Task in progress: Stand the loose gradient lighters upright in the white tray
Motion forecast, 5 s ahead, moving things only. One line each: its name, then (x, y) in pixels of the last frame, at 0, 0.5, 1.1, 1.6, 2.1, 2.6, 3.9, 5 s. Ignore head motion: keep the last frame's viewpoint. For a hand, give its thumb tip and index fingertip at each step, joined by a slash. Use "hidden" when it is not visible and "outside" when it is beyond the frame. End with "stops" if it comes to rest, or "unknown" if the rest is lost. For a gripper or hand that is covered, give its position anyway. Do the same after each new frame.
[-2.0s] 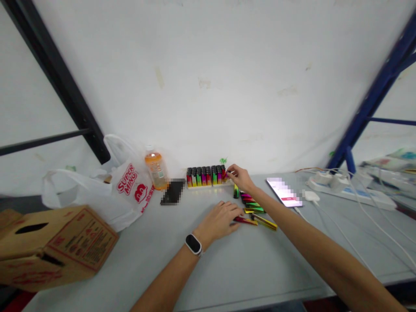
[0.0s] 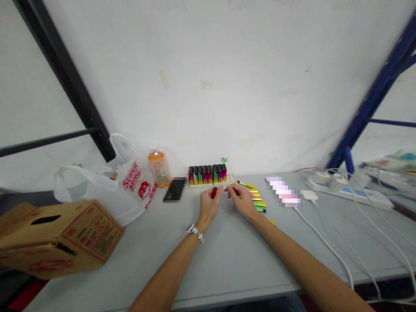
red-gold gradient lighter: (214, 192) (216, 193) (237, 179) (233, 180) (226, 173) stops
green-yellow gradient lighter: (236, 189) (236, 189) (236, 189) (234, 189) (225, 194) (226, 195) (214, 191) (221, 191)
left hand: (222, 186)/(218, 200) (222, 187)/(220, 199) (227, 192)/(230, 187) (237, 203)/(237, 198) (225, 200)/(225, 196) (222, 199)/(223, 199) (207, 179)/(219, 198) (214, 183)/(227, 191)
right hand: (227, 188)/(226, 196) (226, 189)/(225, 194) (242, 175)/(242, 174) (236, 177)/(235, 175) (226, 173)/(223, 173) (226, 173)/(222, 172) (227, 186)/(224, 195) (222, 189)/(225, 189)

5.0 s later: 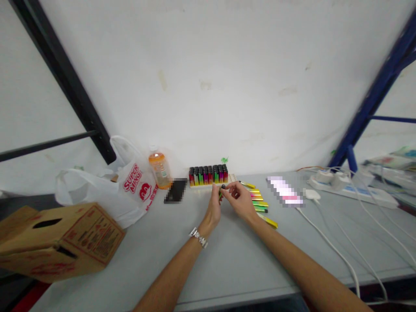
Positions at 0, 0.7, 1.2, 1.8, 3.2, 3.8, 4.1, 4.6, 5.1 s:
green-yellow gradient lighter: (222, 192) (238, 172) (230, 170) stops
silver-gold gradient lighter: (248, 185) (248, 185) (248, 185) (248, 185) (228, 187) (223, 184) (220, 187) (222, 191) (219, 191)
silver-gold gradient lighter: (254, 191) (254, 191) (254, 191) (254, 191) (229, 190) (231, 194) stops
magenta-gold gradient lighter: (254, 195) (254, 195) (254, 195) (254, 195) (229, 194) (233, 199) stops
red-gold gradient lighter: (255, 199) (255, 199) (255, 199) (255, 199) (230, 199) (234, 203) stops
green-yellow gradient lighter: (259, 204) (259, 204) (259, 204) (259, 204) (232, 204) (234, 208) stops
green-yellow gradient lighter: (261, 209) (261, 209) (261, 209) (261, 209) (231, 208) (235, 213) stops
silver-gold gradient lighter: (269, 222) (269, 222) (269, 222) (269, 222) (237, 216) (240, 220) stops
left hand: (214, 184)/(228, 192) (235, 207)/(245, 197) (238, 208)/(244, 200) (238, 200)/(249, 195) (215, 192)/(218, 190) (219, 185)/(217, 184) (219, 180)/(222, 185) (219, 180)/(224, 198) (206, 177)/(222, 197)
right hand: (223, 190)/(226, 189) (239, 170)/(241, 168) (231, 166)/(230, 167) (229, 166)/(226, 164) (228, 189)/(227, 185) (225, 190)/(226, 188) (227, 190)/(226, 189) (233, 186)/(231, 197) (233, 185)/(231, 198)

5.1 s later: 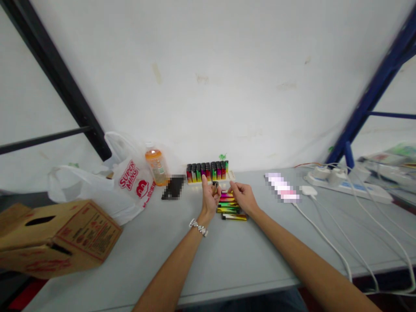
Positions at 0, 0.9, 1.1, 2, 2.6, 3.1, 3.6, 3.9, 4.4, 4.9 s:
silver-gold gradient lighter: (215, 187) (225, 182) (227, 179) (231, 166) stops
silver-gold gradient lighter: (227, 192) (227, 192) (227, 192) (227, 192) (233, 190) (220, 184) (217, 185) (217, 187) (218, 186) (223, 184)
left hand: (202, 174)/(219, 193) (221, 180)/(232, 181) (225, 184)/(226, 178) (225, 192)/(228, 191) (230, 194)/(226, 195) (224, 180)/(222, 181) (213, 176)/(221, 192) (210, 174)/(221, 192) (216, 176)/(222, 194) (215, 176)/(229, 188)
right hand: (230, 182)/(229, 195) (227, 182)/(228, 182) (231, 178)/(233, 177) (231, 163)/(230, 163) (237, 169)/(235, 159) (242, 176)/(239, 175) (235, 182)/(231, 183) (234, 183)/(231, 184) (233, 183)/(230, 184) (226, 185)/(230, 185)

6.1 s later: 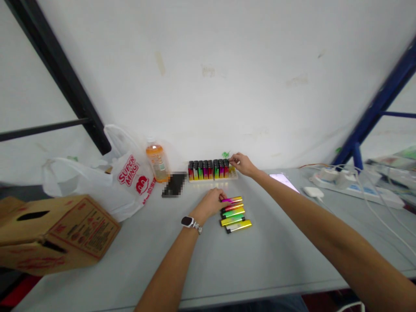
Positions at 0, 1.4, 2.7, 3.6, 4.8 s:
magenta-gold gradient lighter: (232, 200) (223, 187) (235, 178) (232, 167) (232, 168)
red-gold gradient lighter: (233, 207) (233, 207) (233, 207) (229, 199) (223, 186)
left hand: (232, 203)/(226, 202) (216, 174)/(224, 193) (229, 182)/(230, 183) (233, 200)/(227, 200) (220, 177)/(226, 194)
right hand: (231, 163)/(229, 164) (232, 183)/(230, 190) (231, 179)/(230, 178) (232, 165)/(231, 165) (236, 180)/(232, 191)

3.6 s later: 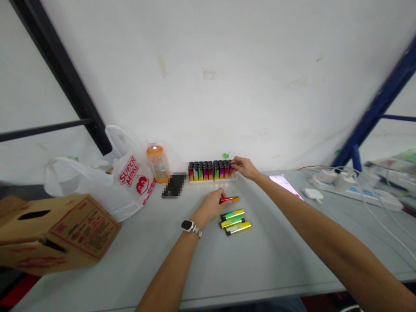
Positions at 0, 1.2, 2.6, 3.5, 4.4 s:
red-gold gradient lighter: (229, 199) (223, 187) (236, 185) (236, 165) (235, 166)
green-yellow gradient lighter: (233, 214) (233, 214) (233, 214) (231, 200) (226, 189)
left hand: (233, 201)/(227, 201) (220, 178)/(226, 194) (235, 188)/(232, 182) (234, 201)/(229, 200) (235, 186)/(228, 200)
right hand: (232, 165)/(231, 166) (236, 181)/(232, 192) (234, 183)/(236, 183) (236, 164)/(235, 165) (241, 178)/(238, 178)

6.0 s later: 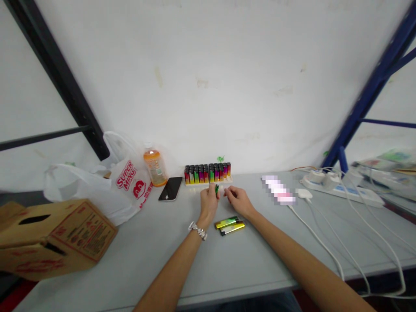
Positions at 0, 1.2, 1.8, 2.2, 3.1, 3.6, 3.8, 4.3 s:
green-yellow gradient lighter: (216, 189) (227, 185) (238, 182) (232, 170) (229, 171) stops
green-yellow gradient lighter: (227, 222) (227, 222) (230, 213) (223, 198) (221, 201) (221, 201) (221, 201) hidden
silver-gold gradient lighter: (233, 228) (233, 228) (232, 220) (225, 202) (224, 194) (218, 189) stops
left hand: (214, 180)/(218, 197) (226, 188)/(230, 190) (237, 224)/(228, 212) (230, 204)/(229, 202) (227, 195)/(223, 196) (226, 190)/(222, 189) (225, 187)/(218, 190) (228, 193)/(221, 189)
right hand: (225, 189)/(225, 198) (224, 187)/(229, 192) (238, 179)/(241, 177) (233, 167)/(231, 165) (230, 168)/(225, 165) (223, 181)/(223, 185) (224, 185)/(226, 197) (224, 182)/(226, 195)

